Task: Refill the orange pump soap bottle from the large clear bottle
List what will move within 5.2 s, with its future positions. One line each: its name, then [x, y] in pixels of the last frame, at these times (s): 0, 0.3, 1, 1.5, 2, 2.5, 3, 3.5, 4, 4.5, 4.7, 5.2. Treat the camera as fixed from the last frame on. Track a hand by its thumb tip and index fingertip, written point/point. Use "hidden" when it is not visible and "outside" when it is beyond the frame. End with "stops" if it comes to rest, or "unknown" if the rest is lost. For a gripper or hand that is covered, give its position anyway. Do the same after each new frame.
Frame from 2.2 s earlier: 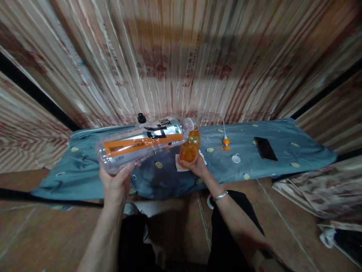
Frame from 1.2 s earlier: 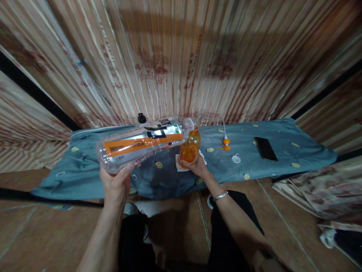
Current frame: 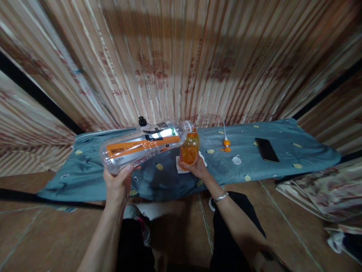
left hand: [136, 161]/[125, 156] [135, 160]/[124, 150] [134, 157]/[124, 148] [134, 157]/[123, 147] [134, 157]/[123, 141] [134, 158]/[124, 144] [134, 159]/[125, 148] [134, 159]/[123, 145] [135, 160]/[123, 148] [135, 160]/[120, 143] stops

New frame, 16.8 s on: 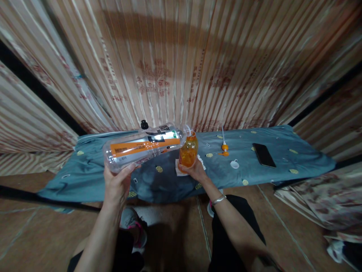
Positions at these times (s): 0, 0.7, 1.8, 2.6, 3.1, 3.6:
left hand: [138, 162]/[125, 151] [138, 162]/[123, 153] [137, 162]/[122, 147] [137, 161]/[122, 146] [138, 161]/[121, 145] [137, 162]/[120, 143]

